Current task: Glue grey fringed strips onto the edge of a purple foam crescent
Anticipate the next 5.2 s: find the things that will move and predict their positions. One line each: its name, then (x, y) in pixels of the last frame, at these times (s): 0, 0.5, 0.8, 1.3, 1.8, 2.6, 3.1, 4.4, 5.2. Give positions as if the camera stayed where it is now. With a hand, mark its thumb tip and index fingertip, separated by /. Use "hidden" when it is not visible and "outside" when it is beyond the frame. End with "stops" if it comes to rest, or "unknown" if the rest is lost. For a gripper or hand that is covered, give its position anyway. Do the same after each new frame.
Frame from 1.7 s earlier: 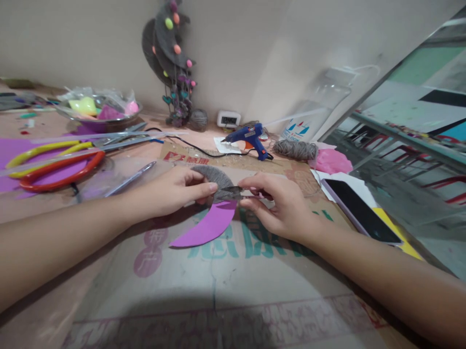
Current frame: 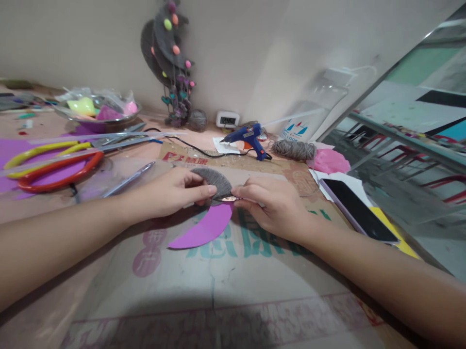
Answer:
purple foam crescent partly wrapped in grey yarn: (220, 207) (222, 198) (221, 196) (223, 190) (224, 189) (218, 194) (223, 185) (227, 168) (227, 174)
small pink thread snips: (233, 199) (253, 193) (248, 196) (250, 190) (249, 191) (240, 172) (252, 170) stops
blue hot glue gun: (248, 137) (248, 137) (248, 137) (248, 137) (248, 137) (248, 137) (248, 137) (248, 137) (264, 124)
left hand: (218, 189)/(205, 206) (218, 181)/(206, 200) (220, 178)/(206, 199) (214, 181)/(208, 197) (211, 185)/(206, 198) (214, 173)/(202, 193) (214, 169)/(207, 182) (215, 168)/(204, 184) (212, 166)/(206, 179)
right hand: (238, 199)/(235, 198) (235, 197)/(237, 201) (231, 197)/(233, 204) (233, 185)/(238, 198) (232, 187)/(236, 200) (244, 176)/(243, 176) (242, 175)/(236, 163) (272, 148)/(270, 152) unknown

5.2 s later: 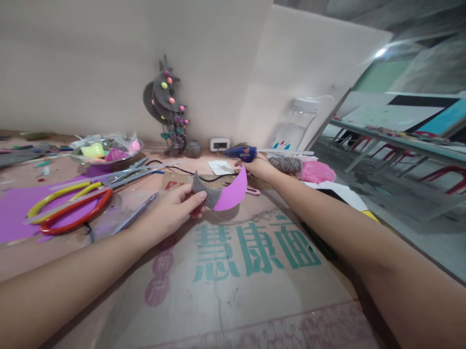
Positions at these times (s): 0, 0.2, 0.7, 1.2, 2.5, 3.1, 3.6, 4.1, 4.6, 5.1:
purple foam crescent partly wrapped in grey yarn: (222, 199) (220, 197) (212, 188) (214, 190) (213, 192) (215, 192) (215, 193) (216, 194) stops
blue hot glue gun: (252, 148) (254, 145) (267, 195) (257, 210) (255, 210) (255, 208) (256, 207) (257, 204) (259, 201) (259, 200)
left hand: (209, 193)/(205, 204) (207, 192)/(205, 202) (204, 187)/(202, 193) (204, 190)/(201, 198) (205, 191)/(202, 200) (206, 192)/(202, 200) (207, 193)/(202, 204) (207, 193)/(202, 205) (209, 195)/(203, 206) (209, 196)/(206, 203)

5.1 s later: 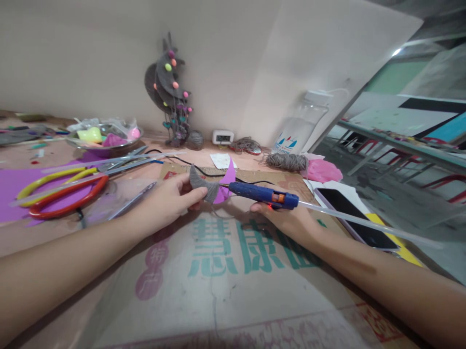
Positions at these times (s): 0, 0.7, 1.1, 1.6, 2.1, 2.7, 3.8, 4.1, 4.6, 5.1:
purple foam crescent partly wrapped in grey yarn: (218, 189) (221, 187) (224, 191) (224, 194) (220, 188) (216, 185) (221, 204) (223, 210) stops
blue hot glue gun: (263, 195) (276, 191) (311, 148) (239, 148) (238, 153) stops
left hand: (209, 188)/(205, 196) (210, 187)/(202, 198) (211, 189)/(205, 200) (212, 190)/(206, 199) (209, 183)/(202, 198) (206, 181)/(205, 188) (219, 213)/(219, 195) (221, 221)/(214, 201) (220, 221)/(212, 203) (207, 196)/(211, 199)
right hand: (250, 204)/(256, 204) (257, 199)/(265, 203) (294, 153)/(276, 167) (236, 152)/(239, 157) (254, 159)/(249, 169) (225, 219)/(222, 220) (228, 210)/(229, 215) (234, 197)/(237, 208) (238, 209)/(237, 210) (235, 206)/(233, 208)

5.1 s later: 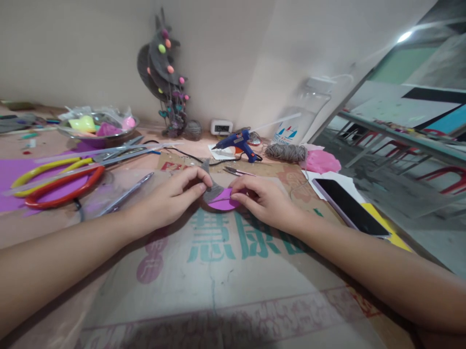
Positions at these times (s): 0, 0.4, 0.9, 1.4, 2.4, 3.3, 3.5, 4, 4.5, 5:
purple foam crescent partly wrapped in grey yarn: (219, 198) (218, 202) (219, 204) (219, 204) (224, 202) (219, 205) (220, 205) (217, 201) (218, 200) (220, 187)
left hand: (205, 185)/(210, 188) (211, 185)/(220, 171) (212, 187)/(224, 176) (210, 187)/(219, 166) (210, 205)/(221, 197) (214, 189)/(223, 172) (213, 189)/(223, 170) (210, 182)/(219, 164) (209, 181)/(217, 167) (206, 174)/(204, 174)
right hand: (233, 195)/(232, 198) (233, 199)/(230, 201) (233, 197)/(230, 200) (233, 195)/(230, 198) (235, 190)/(233, 194) (237, 192)/(234, 195) (237, 191)/(234, 195) (243, 174)/(246, 181) (243, 175)/(244, 179) (244, 189)/(244, 187)

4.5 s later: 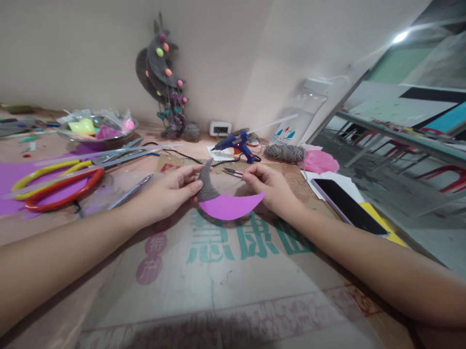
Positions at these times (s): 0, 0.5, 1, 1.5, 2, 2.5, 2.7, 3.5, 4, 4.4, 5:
purple foam crescent partly wrapped in grey yarn: (217, 201) (219, 188) (219, 193) (218, 199) (220, 193) (222, 189) (220, 192) (218, 198) (220, 196) (219, 201) (220, 205)
small pink thread snips: (236, 174) (236, 174) (236, 174) (236, 174) (236, 174) (236, 174) (236, 174) (236, 174) (236, 174) (240, 174) (244, 162)
left hand: (208, 182)/(216, 169) (204, 176)/(203, 176) (207, 181)/(205, 186) (209, 185)/(208, 188) (211, 188)/(205, 202) (196, 171)/(194, 184) (211, 185)/(209, 189) (211, 185)/(206, 199) (211, 195)/(212, 197) (209, 181)/(201, 196) (210, 185)/(202, 196)
right hand: (241, 176)/(243, 180) (242, 190)/(242, 188) (228, 244)/(223, 230) (225, 192)/(228, 190) (228, 188)/(231, 198) (229, 186)/(234, 196) (228, 186)/(232, 196) (224, 193)/(229, 203) (227, 190)/(232, 199) (238, 177)/(232, 165) (249, 168)/(242, 163)

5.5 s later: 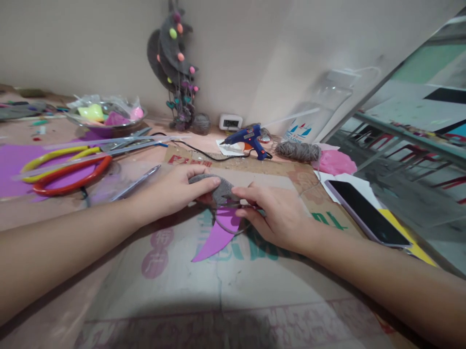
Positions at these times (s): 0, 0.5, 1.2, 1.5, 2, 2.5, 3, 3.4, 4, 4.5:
purple foam crescent partly wrapped in grey yarn: (226, 210) (226, 211) (226, 210) (228, 205) (231, 196) (233, 191) (236, 189) (234, 190) (226, 186) (223, 185)
small pink thread snips: (238, 202) (235, 202) (235, 203) (250, 164) (248, 168) stops
left hand: (221, 180)/(213, 194) (220, 179)/(210, 193) (222, 181)/(211, 196) (223, 180)/(213, 193) (221, 174)/(214, 193) (227, 190)/(220, 202) (215, 169)/(209, 179) (216, 182)/(216, 190) (215, 167)/(207, 184) (213, 166)/(205, 187)
right hand: (238, 207)/(229, 195) (236, 207)/(235, 198) (239, 206)/(239, 197) (253, 175)/(249, 157) (235, 194)/(243, 209) (239, 186)/(245, 201) (241, 185)/(244, 199) (238, 187)/(242, 202) (239, 218)/(240, 218) (285, 167)/(285, 171)

